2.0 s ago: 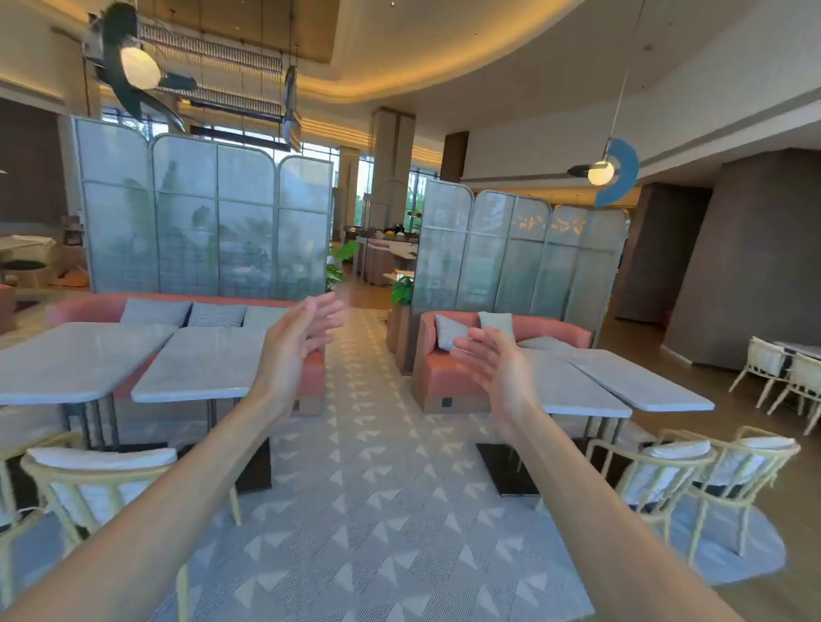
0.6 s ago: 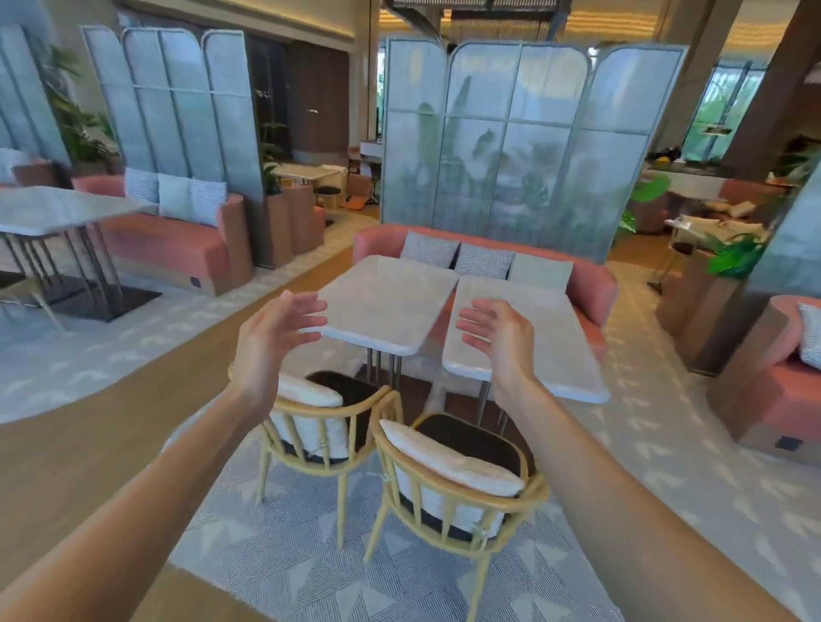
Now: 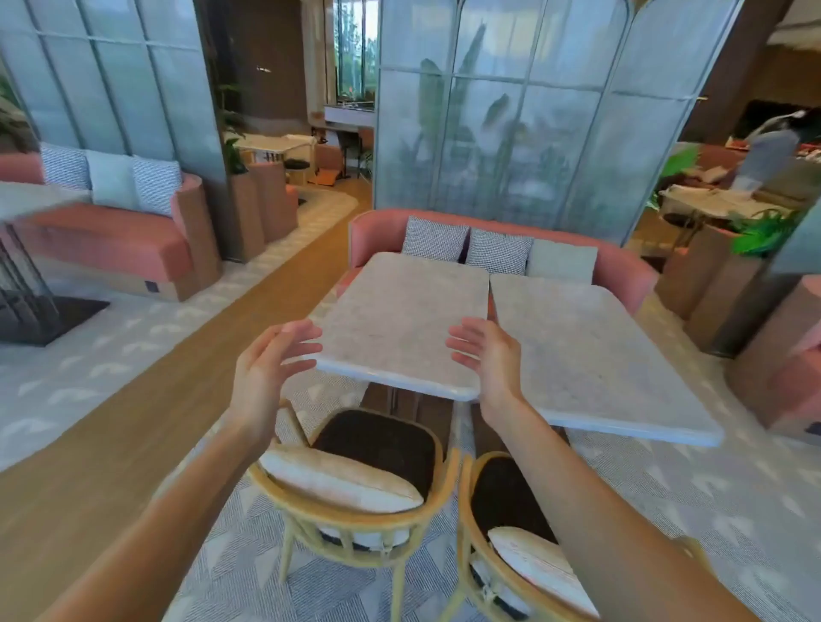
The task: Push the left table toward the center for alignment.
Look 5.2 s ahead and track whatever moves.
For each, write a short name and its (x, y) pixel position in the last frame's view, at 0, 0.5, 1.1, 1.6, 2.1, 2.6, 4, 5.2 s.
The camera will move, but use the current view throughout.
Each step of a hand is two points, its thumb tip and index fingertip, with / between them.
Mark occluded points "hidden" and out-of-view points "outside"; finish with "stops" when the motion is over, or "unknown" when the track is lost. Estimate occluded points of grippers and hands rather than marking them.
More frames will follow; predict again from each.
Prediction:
gray marble-top table: (404, 318) (404, 318) (404, 318) (404, 318) (404, 318) (411, 315) (424, 335) (418, 309)
left hand: (293, 326)/(316, 327) (308, 278)/(317, 284) (332, 257)/(335, 260) (340, 275)/(344, 282) (341, 302)/(351, 307) (343, 313)/(357, 314) (353, 327)/(368, 327) (340, 251)/(346, 256)
right hand: (474, 326)/(459, 325) (405, 294)/(398, 295) (378, 291)/(378, 293) (362, 298)/(365, 303) (329, 324)/(336, 335) (326, 331)/(332, 341) (344, 350)/(352, 358) (334, 252)/(346, 257)

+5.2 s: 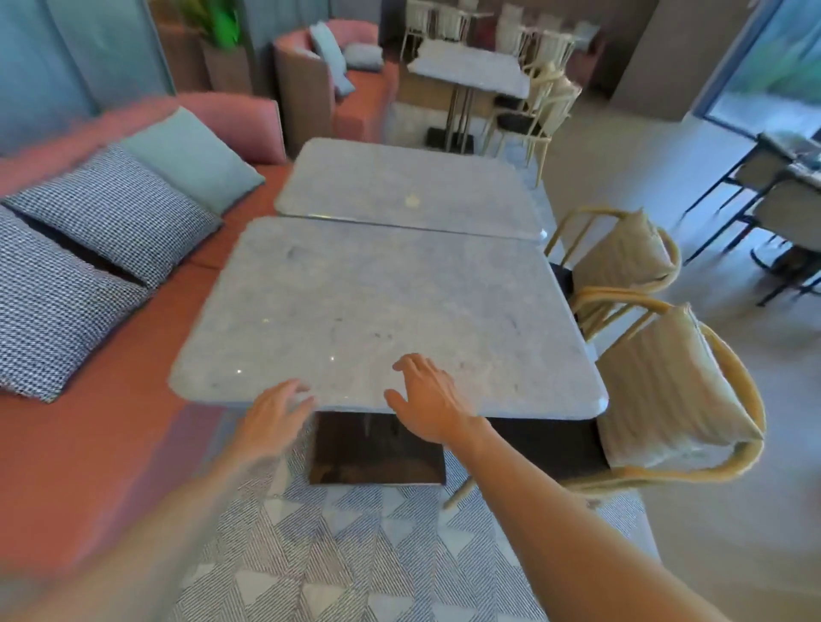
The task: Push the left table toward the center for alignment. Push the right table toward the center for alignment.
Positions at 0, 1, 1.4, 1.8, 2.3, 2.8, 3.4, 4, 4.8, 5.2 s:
left hand: (317, 399)/(313, 392) (188, 362)/(195, 344) (207, 363)/(213, 352) (204, 364)/(215, 353) (200, 359)/(214, 347) (210, 358)/(214, 350) (365, 324)/(379, 315) (777, 299)/(791, 296) outside outside
right hand: (390, 385)/(398, 361) (204, 368)/(228, 348) (220, 369)/(237, 358) (221, 370)/(237, 362) (219, 364)/(235, 359) (215, 362)/(233, 352) (436, 343)/(421, 338) outside outside outside

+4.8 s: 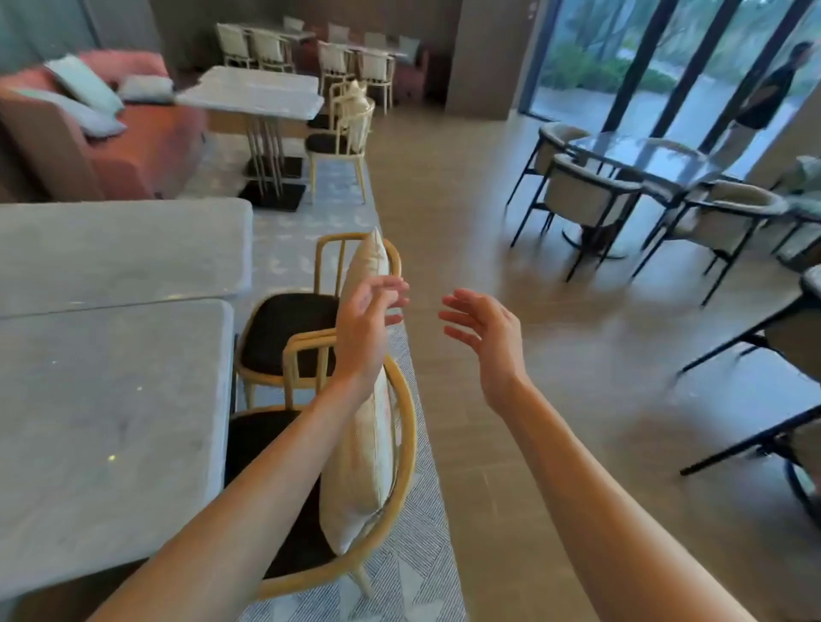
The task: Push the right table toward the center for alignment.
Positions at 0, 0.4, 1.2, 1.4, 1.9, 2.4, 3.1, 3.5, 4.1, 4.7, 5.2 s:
gray marble-top table: (71, 430) (71, 430) (71, 430) (71, 430) (71, 430) outside outside (3, 431) (24, 418) (40, 406) (43, 401)
left hand: (388, 292)/(403, 288) (387, 273)/(399, 272) (296, 299)/(299, 296) (309, 328)/(311, 323) (212, 420)/(220, 419) (182, 437)/(199, 447) (185, 437)/(195, 441) (191, 430)/(202, 434) (204, 421)/(216, 421) stops
right hand: (469, 302)/(450, 297) (453, 254)/(437, 257) (318, 235)/(313, 246) (298, 255)/(298, 262) (220, 326)/(223, 336) (208, 339)/(218, 347) (209, 345)/(212, 353) (212, 345)/(216, 351) (222, 342)/(226, 348) stops

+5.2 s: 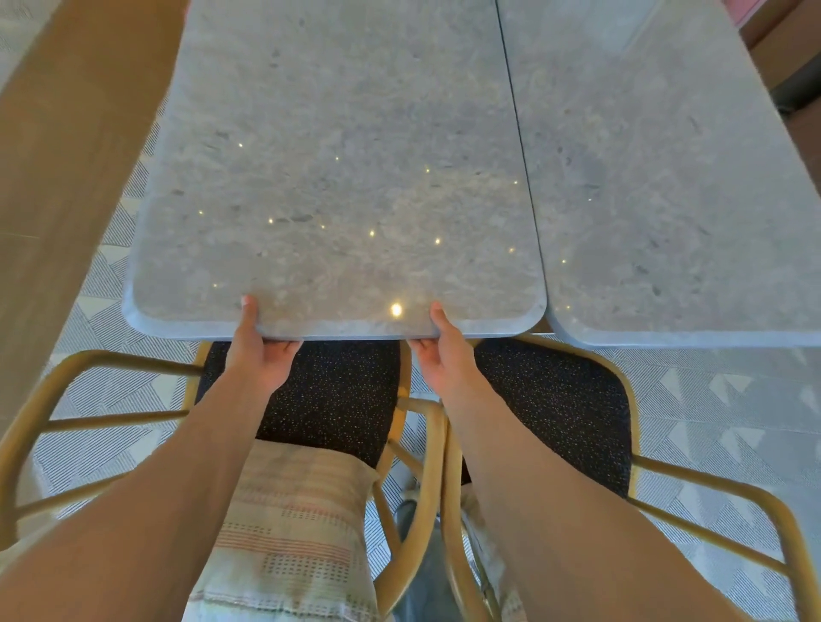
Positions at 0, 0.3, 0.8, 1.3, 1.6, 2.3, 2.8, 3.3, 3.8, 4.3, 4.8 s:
gray marble-top table: (341, 123) (340, 138) (338, 133) (340, 140) (352, 142) (352, 142) hidden hidden hidden hidden hidden
left hand: (257, 293)/(276, 302) (256, 294)/(275, 305) (259, 296)/(276, 307) (256, 299)/(281, 309) (312, 324)/(321, 329) unknown
right hand: (426, 306)/(426, 314) (425, 308)/(424, 314) (424, 310)/(425, 317) (426, 313)/(425, 320) (465, 329)/(461, 334) unknown

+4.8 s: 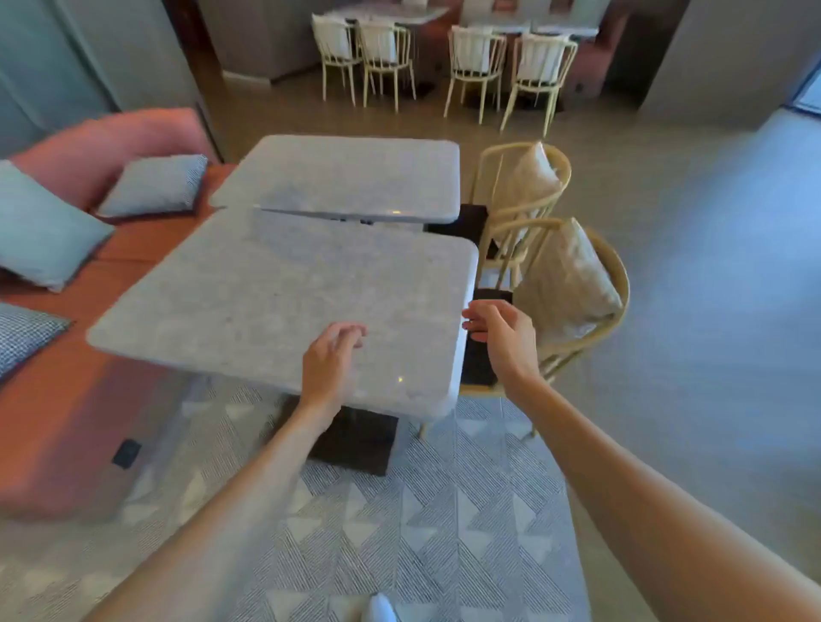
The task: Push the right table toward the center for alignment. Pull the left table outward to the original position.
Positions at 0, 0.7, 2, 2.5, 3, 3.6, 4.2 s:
gray marble-top table: (298, 295) (323, 305) (324, 291) (334, 285) (338, 286) (313, 294) (313, 294)
left hand: (358, 331)/(370, 335) (397, 372)/(392, 355) (407, 349)/(400, 338) (417, 336)/(408, 326) (423, 344)/(411, 329) (227, 207)/(243, 205) outside
right hand: (480, 309)/(465, 310) (417, 378)/(429, 366) (430, 356)/(437, 350) (440, 339)/(444, 334) (440, 341)/(445, 336) (332, 198)/(320, 197) (124, 145)/(107, 143)

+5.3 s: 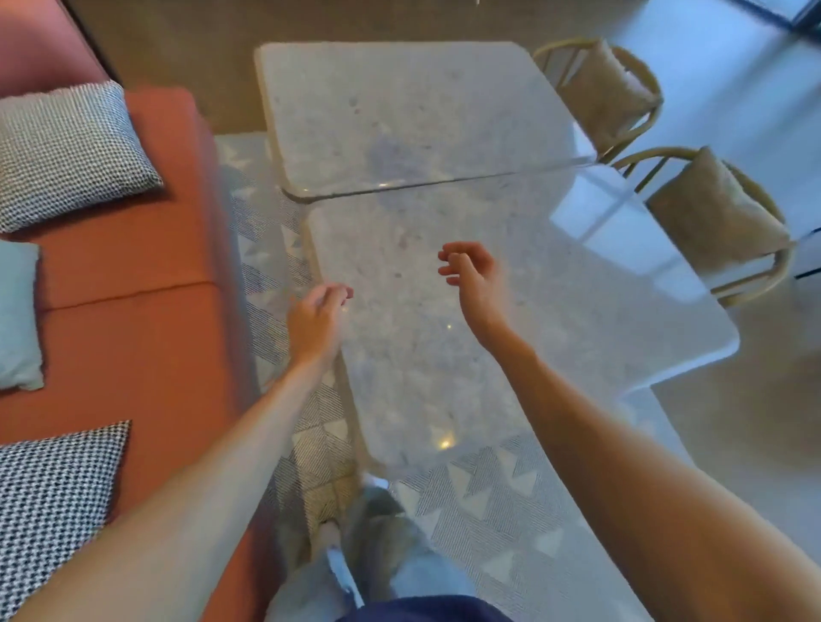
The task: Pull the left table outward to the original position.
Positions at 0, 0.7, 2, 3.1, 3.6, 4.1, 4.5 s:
gray marble-top table: (507, 301) (494, 295) (497, 288) (497, 288) (497, 288) (499, 280) (501, 281)
left hand: (345, 291)/(359, 295) (405, 419)/(393, 390) (384, 332)/(385, 323) (454, 178)/(465, 184) (390, 214)/(393, 227) (322, 239)/(308, 250) (324, 228)/(328, 251)
right hand: (452, 261)/(440, 256) (419, 415)/(419, 388) (417, 316)/(412, 314) (504, 224)/(493, 215) (404, 283)/(401, 274) (340, 346)/(318, 341) (348, 344)/(343, 340)

